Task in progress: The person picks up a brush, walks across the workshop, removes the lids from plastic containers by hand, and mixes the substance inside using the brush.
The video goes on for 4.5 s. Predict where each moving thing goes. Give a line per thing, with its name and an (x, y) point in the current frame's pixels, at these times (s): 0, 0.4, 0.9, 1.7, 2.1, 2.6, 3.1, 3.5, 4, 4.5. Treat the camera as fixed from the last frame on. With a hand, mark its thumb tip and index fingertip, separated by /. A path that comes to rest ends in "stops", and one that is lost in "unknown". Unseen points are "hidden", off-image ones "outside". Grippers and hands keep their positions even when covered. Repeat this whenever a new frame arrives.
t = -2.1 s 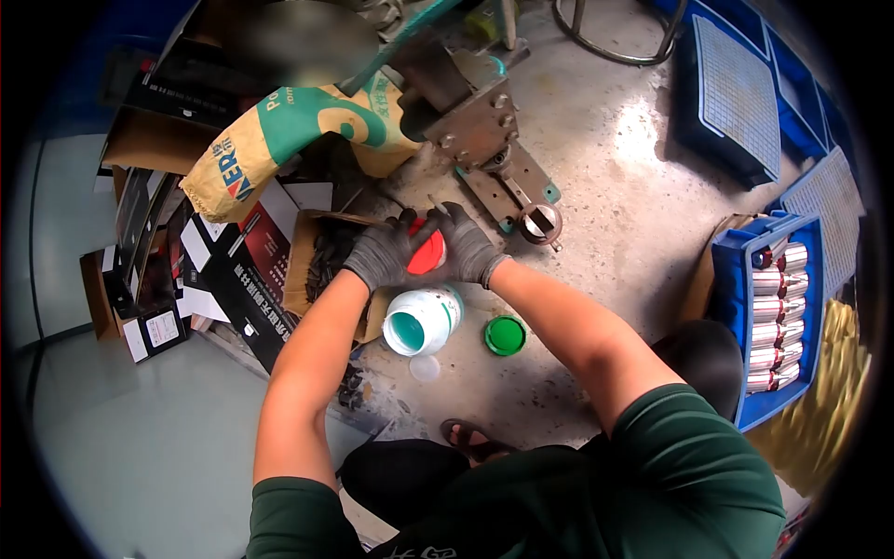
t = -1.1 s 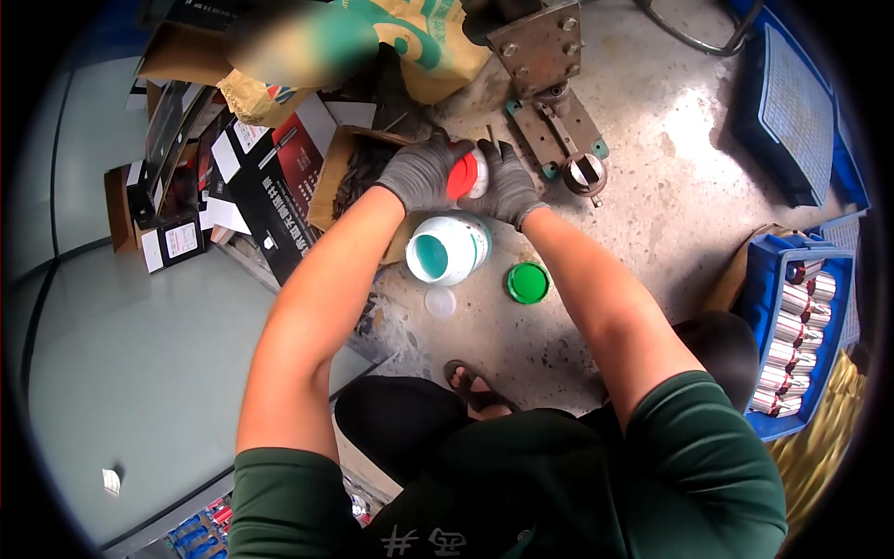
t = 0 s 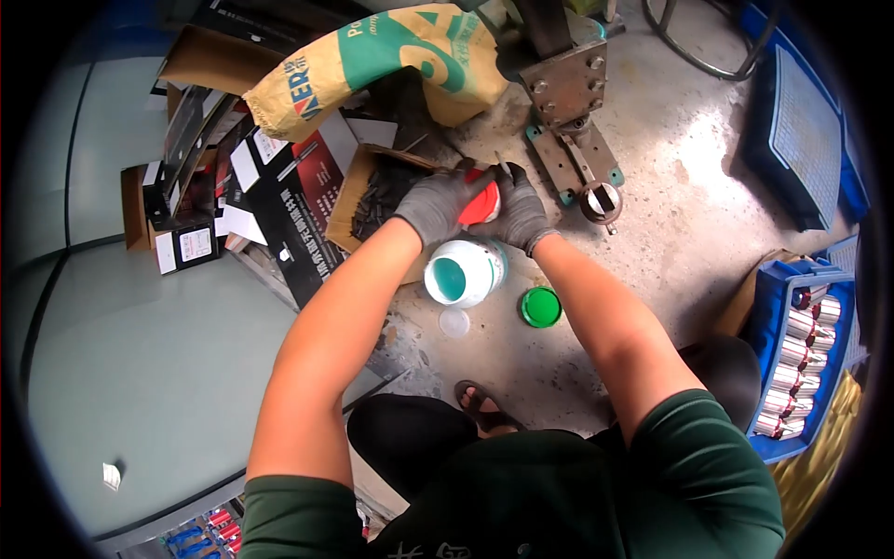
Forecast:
red screw lid: (478, 198) (479, 191) (479, 202) (459, 244) (564, 266) (573, 254) stops
small pale-handled brush: (503, 166) (504, 168) (507, 172) (519, 164) (536, 176) (516, 166) (501, 171) stops
left hand: (475, 226)/(492, 176) (495, 218)/(474, 173) (474, 220)/(485, 171) (482, 271)/(462, 229) (575, 285)/(557, 257) (485, 251)/(490, 237) (445, 201)/(454, 193) (448, 198)/(449, 192) (448, 178)/(449, 170) (474, 215)/(465, 208)
right hand: (473, 226)/(490, 167) (474, 226)/(493, 166) (475, 231)/(498, 168) (501, 234)/(507, 170) (542, 209)/(526, 182) (487, 232)/(508, 163) (474, 228)/(494, 168) (477, 226)/(494, 170) stops

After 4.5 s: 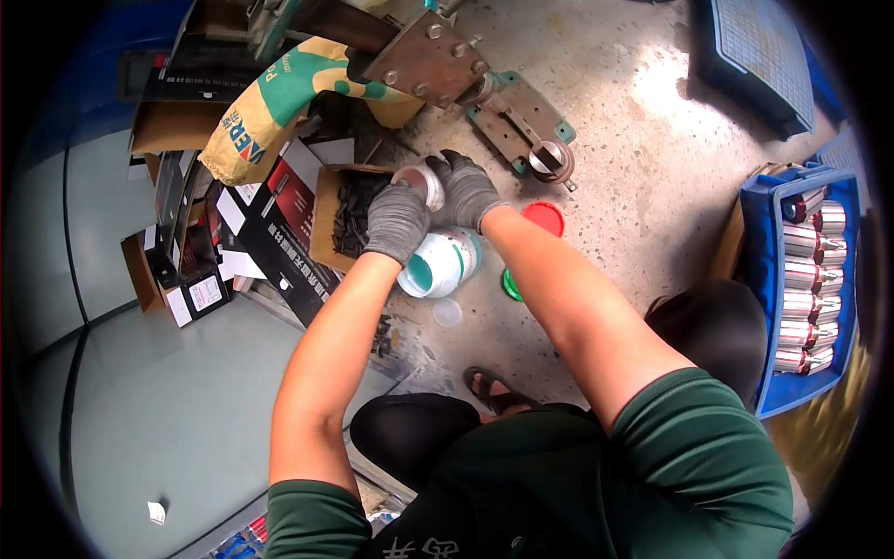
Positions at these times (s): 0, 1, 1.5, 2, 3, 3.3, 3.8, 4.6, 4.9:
translucent inner lid: (412, 186) (393, 207) (536, 228) stops
small pale-handled brush: (442, 153) (447, 145) (410, 133) (427, 126) (405, 189) (409, 181) (408, 189) hidden hidden
left hand: (422, 207)/(414, 202) (382, 233)/(384, 231) (531, 241)/(533, 243) (524, 279)/(525, 281) (358, 283)/(359, 269) (360, 282)/(360, 268) (364, 280)/(363, 265) (370, 273)/(369, 258) (368, 256)/(365, 240)
right hand: (428, 213)/(432, 156) (459, 188)/(437, 150) (438, 160)/(400, 125) (438, 142)/(429, 128) (416, 175)/(410, 170) (414, 171)/(413, 163) (411, 185)/(411, 178) (405, 197)/(406, 184) (404, 201)/(404, 186)

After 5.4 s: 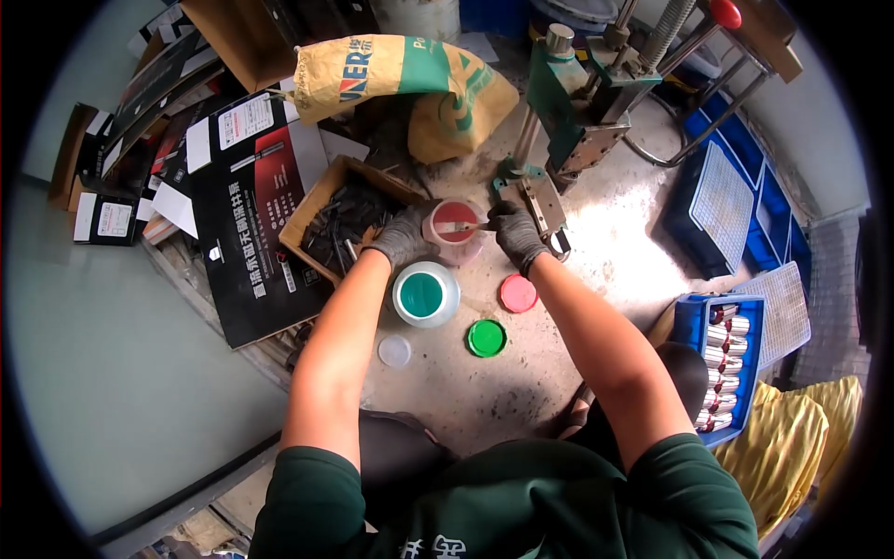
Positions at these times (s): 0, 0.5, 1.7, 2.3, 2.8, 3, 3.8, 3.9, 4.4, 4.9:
plastic jar of teal paste: (426, 295) (426, 295) (426, 295) (426, 295) (426, 295) (427, 294) (437, 296) (446, 303) (448, 302) (455, 306)
small pale-handled brush: (467, 226) (486, 234) (485, 227) (485, 225) (478, 231) (477, 230) (482, 224) (483, 226) (544, 310) (520, 340)
left hand: (441, 250)/(446, 207) (443, 249)/(450, 208) (396, 243)/(397, 219) (387, 246)/(389, 228) (374, 276)/(388, 254) (392, 316)/(394, 278) (423, 323)/(426, 274) (431, 328)/(432, 276) (443, 326)/(440, 275) (457, 340)/(459, 285)
right hand: (489, 220)/(487, 215) (514, 236)/(509, 233) (505, 237)/(500, 239) (502, 238)/(496, 232) (500, 236)/(498, 244) (499, 239)/(497, 247) (498, 252)/(493, 253) (497, 257)/(498, 257) (560, 333)/(551, 327) (531, 363)/(527, 355)

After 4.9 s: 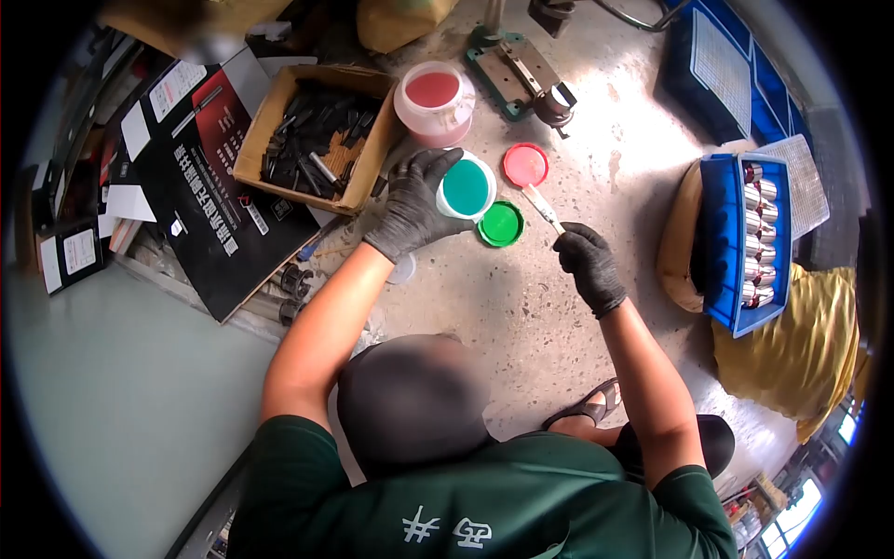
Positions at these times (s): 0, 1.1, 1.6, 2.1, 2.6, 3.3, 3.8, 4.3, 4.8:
plastic jar of teal paste: (455, 190) (475, 194) (479, 194) stops
left hand: (468, 224)/(456, 151) (507, 224)/(510, 170) (516, 225)/(522, 171) (518, 228)/(525, 174) (520, 230)/(527, 177) (527, 224)/(534, 177) stops
right hand: (565, 236)/(557, 228) (552, 245)/(546, 236) stops

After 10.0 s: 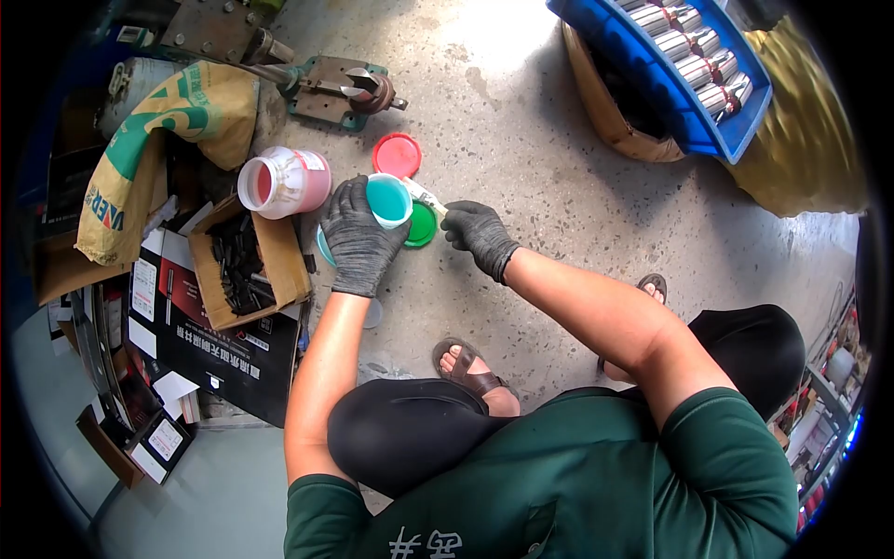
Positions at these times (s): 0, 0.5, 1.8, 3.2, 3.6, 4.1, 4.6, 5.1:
plastic jar of teal paste: (367, 212) hidden (367, 212) (367, 212) (365, 214) (362, 220) (344, 230) (316, 265)
small pale-handled brush: (427, 198) (428, 199) (426, 198) (425, 198) (421, 199) (412, 199) (422, 180) (402, 185)
right hand: (447, 216)/(438, 214) (447, 216)/(438, 214) (445, 216)/(437, 214) (444, 216)/(436, 214) (442, 218)/(432, 216) (437, 221)/(424, 219) (447, 208)/(438, 193) (440, 201)/(430, 180)

